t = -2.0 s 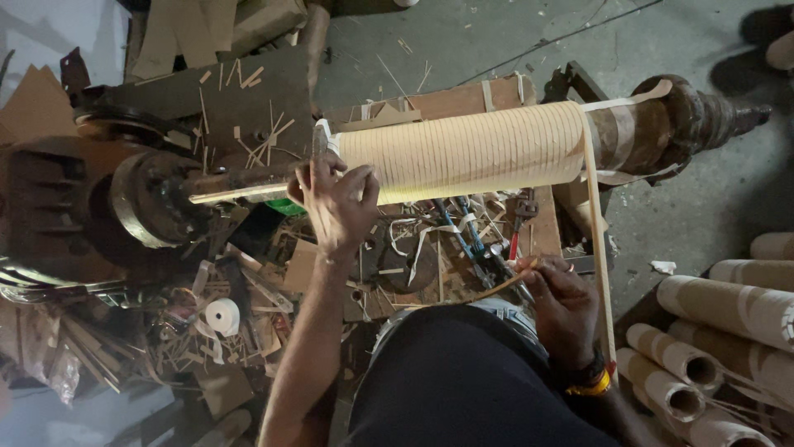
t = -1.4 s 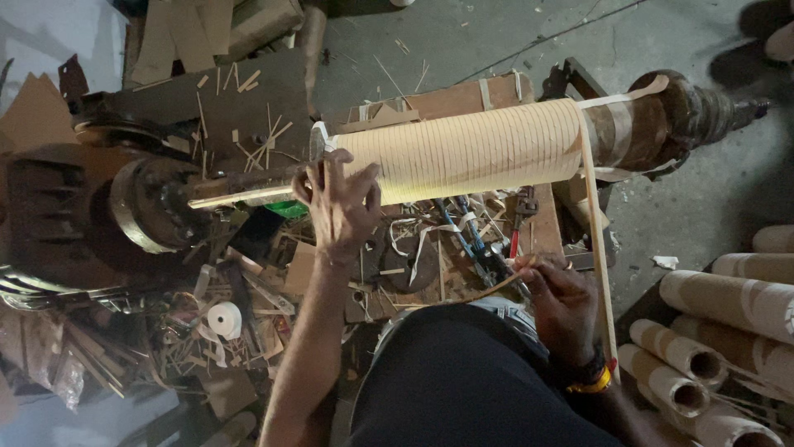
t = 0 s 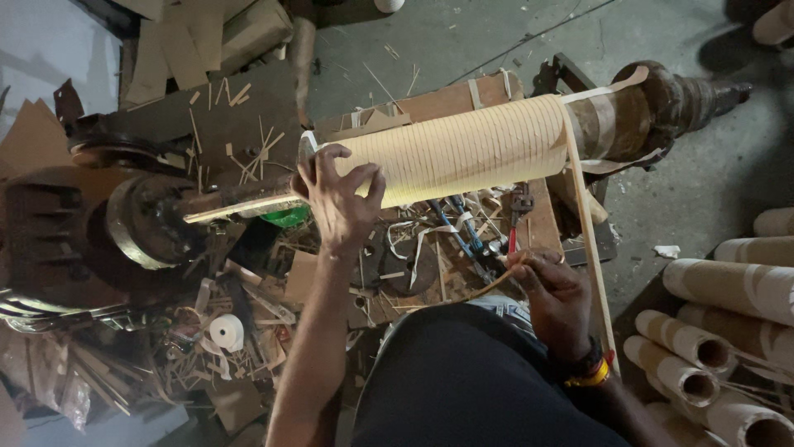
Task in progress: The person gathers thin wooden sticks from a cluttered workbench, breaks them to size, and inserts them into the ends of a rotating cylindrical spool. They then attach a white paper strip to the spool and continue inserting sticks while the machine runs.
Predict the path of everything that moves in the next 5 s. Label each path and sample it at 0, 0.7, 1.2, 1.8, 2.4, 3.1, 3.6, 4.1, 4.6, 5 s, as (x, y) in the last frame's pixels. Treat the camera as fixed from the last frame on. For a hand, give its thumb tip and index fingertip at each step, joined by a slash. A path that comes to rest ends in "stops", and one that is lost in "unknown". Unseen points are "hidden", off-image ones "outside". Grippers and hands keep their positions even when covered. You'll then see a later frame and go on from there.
thin curved tan stick: (478, 293) (482, 293) (482, 294) (485, 293) (485, 289) (486, 289) (489, 288) (489, 284) stops
left hand: (379, 179)/(373, 175) (385, 179)/(384, 169) (390, 176)/(389, 163) (397, 172)/(394, 167) (399, 171)/(403, 161) (406, 163)/(403, 157) (409, 162)/(410, 153) (414, 158)/(410, 147) (422, 152)/(417, 143) (424, 150)/(417, 144)

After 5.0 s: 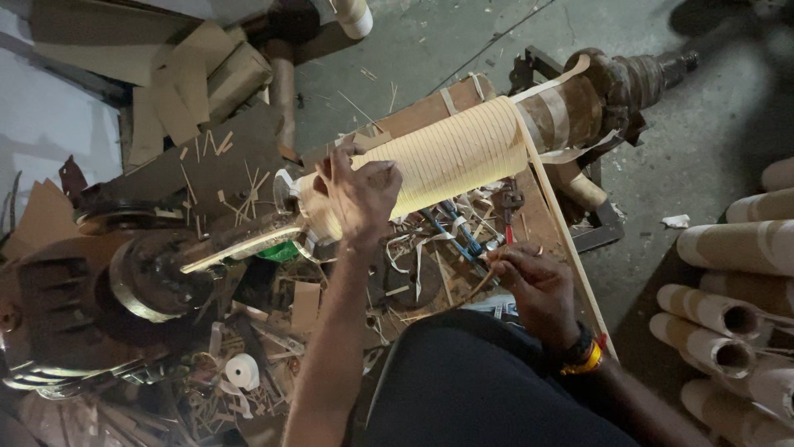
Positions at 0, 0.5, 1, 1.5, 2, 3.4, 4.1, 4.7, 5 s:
left hand: (396, 172)/(388, 168) (397, 173)/(398, 163) (402, 165)/(394, 161) (404, 167)/(403, 158) (407, 161)/(399, 156) (417, 154)/(419, 145) (424, 150)/(424, 139) (431, 144)/(424, 141) (432, 144)/(434, 133)

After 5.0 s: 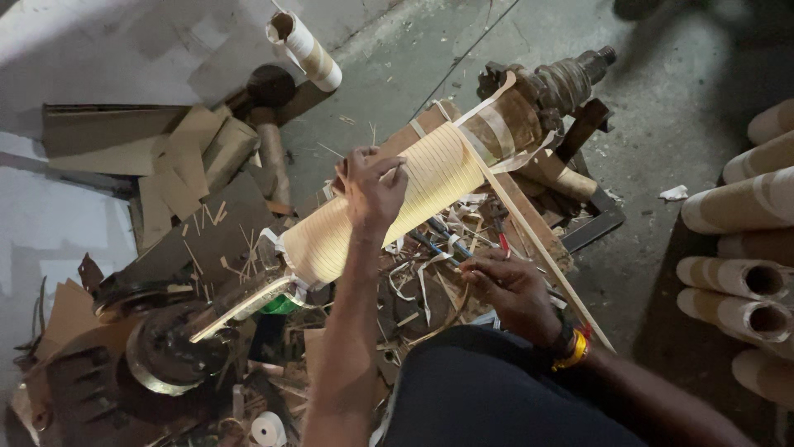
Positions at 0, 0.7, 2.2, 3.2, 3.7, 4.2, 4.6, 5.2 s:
thin curved tan stick: (463, 302) (461, 302) (461, 305) (460, 301) (459, 304) (458, 304) (460, 307) (437, 304)
left hand: (401, 175)/(400, 165) (406, 169)/(402, 159) (420, 156)/(414, 154) (428, 147)/(429, 139) (434, 143)/(424, 145) (435, 144)/(437, 136) (442, 133)/(437, 137) (458, 165)/(444, 156)
right hand: (470, 277)/(461, 269) (468, 276)/(459, 269) (465, 274)/(455, 267) (465, 271)/(456, 261) (463, 275)/(455, 267) (463, 274)/(454, 265) (464, 275)/(456, 266) (490, 259)/(480, 255)

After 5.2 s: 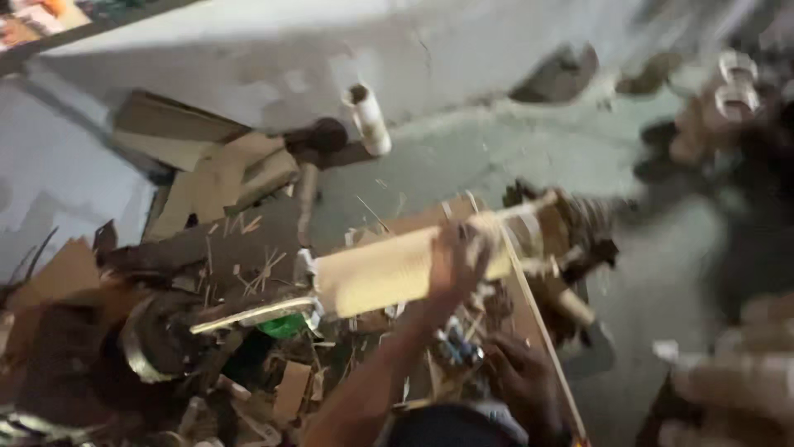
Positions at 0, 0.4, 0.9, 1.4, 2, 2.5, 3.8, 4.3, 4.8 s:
thin curved tan stick: (436, 376) (422, 371) (406, 364) (353, 424) (338, 446) (372, 436) (430, 423) (440, 420) outside
left hand: (488, 255)/(478, 244) (475, 341)/(482, 326) (389, 386)/(406, 383) (358, 415)/(373, 407) (345, 435)/(355, 426) outside outside outside outside
right hand: (494, 350)/(485, 343) (479, 295)/(472, 294) (406, 317)/(404, 317) (336, 400)/(341, 392) (322, 422)/(328, 411) (372, 400)/(377, 395) (439, 387)/(427, 377) (438, 349)/(429, 344) outside

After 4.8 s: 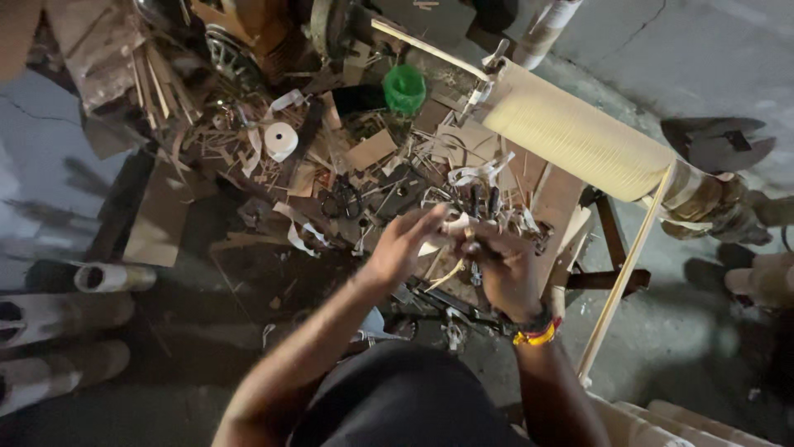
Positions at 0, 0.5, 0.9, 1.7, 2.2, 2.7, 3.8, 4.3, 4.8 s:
thin curved tan stick: (457, 267) (466, 243) (451, 220) (502, 173) (516, 182) (541, 171) (512, 157) hidden hidden
white paper strip: (440, 236) (437, 232) (436, 179) (509, 141) (513, 158) (521, 157) (482, 145) (564, 160) (768, 329)
left hand: (435, 218)/(443, 223) (473, 204)/(470, 225) (456, 144)/(460, 144) (517, 133)/(511, 134) (542, 149)/(557, 133) (553, 145)/(563, 131) (513, 118)/(519, 117) (493, 170)/(502, 174) (702, 250)/(730, 251)
right hand: (470, 243)/(458, 233) (470, 242)/(463, 231) (470, 199)/(466, 191) (520, 161)/(519, 145) (560, 162)/(543, 167) (577, 155)/(569, 138) (537, 138)/(532, 123) (656, 181)/(645, 165) outside

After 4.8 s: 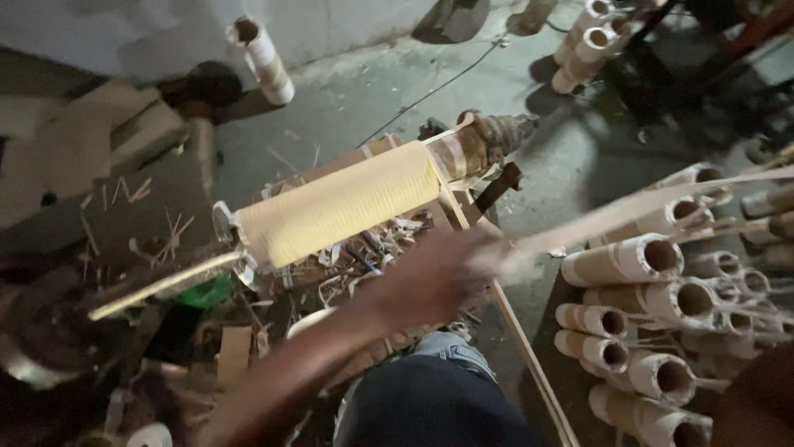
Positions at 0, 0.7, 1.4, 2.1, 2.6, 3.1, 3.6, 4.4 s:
white paper strip: (595, 221) (503, 247) (446, 256) (422, 229) (394, 193) (399, 192) (408, 195) (399, 201)
left hand: (497, 289)/(512, 271) (497, 313)/(506, 288) (457, 247)/(455, 227) (414, 232)/(411, 244) (376, 189)/(375, 201) (374, 196)/(374, 205) (391, 193)/(383, 199) (378, 207)/(369, 221)
right hand: (689, 204)/(690, 194) (528, 237)/(523, 236) (465, 230)/(464, 231) (462, 195)/(463, 198) (439, 184)/(434, 194) (440, 176)/(440, 184) (452, 187)/(448, 195) (445, 180)/(441, 190)

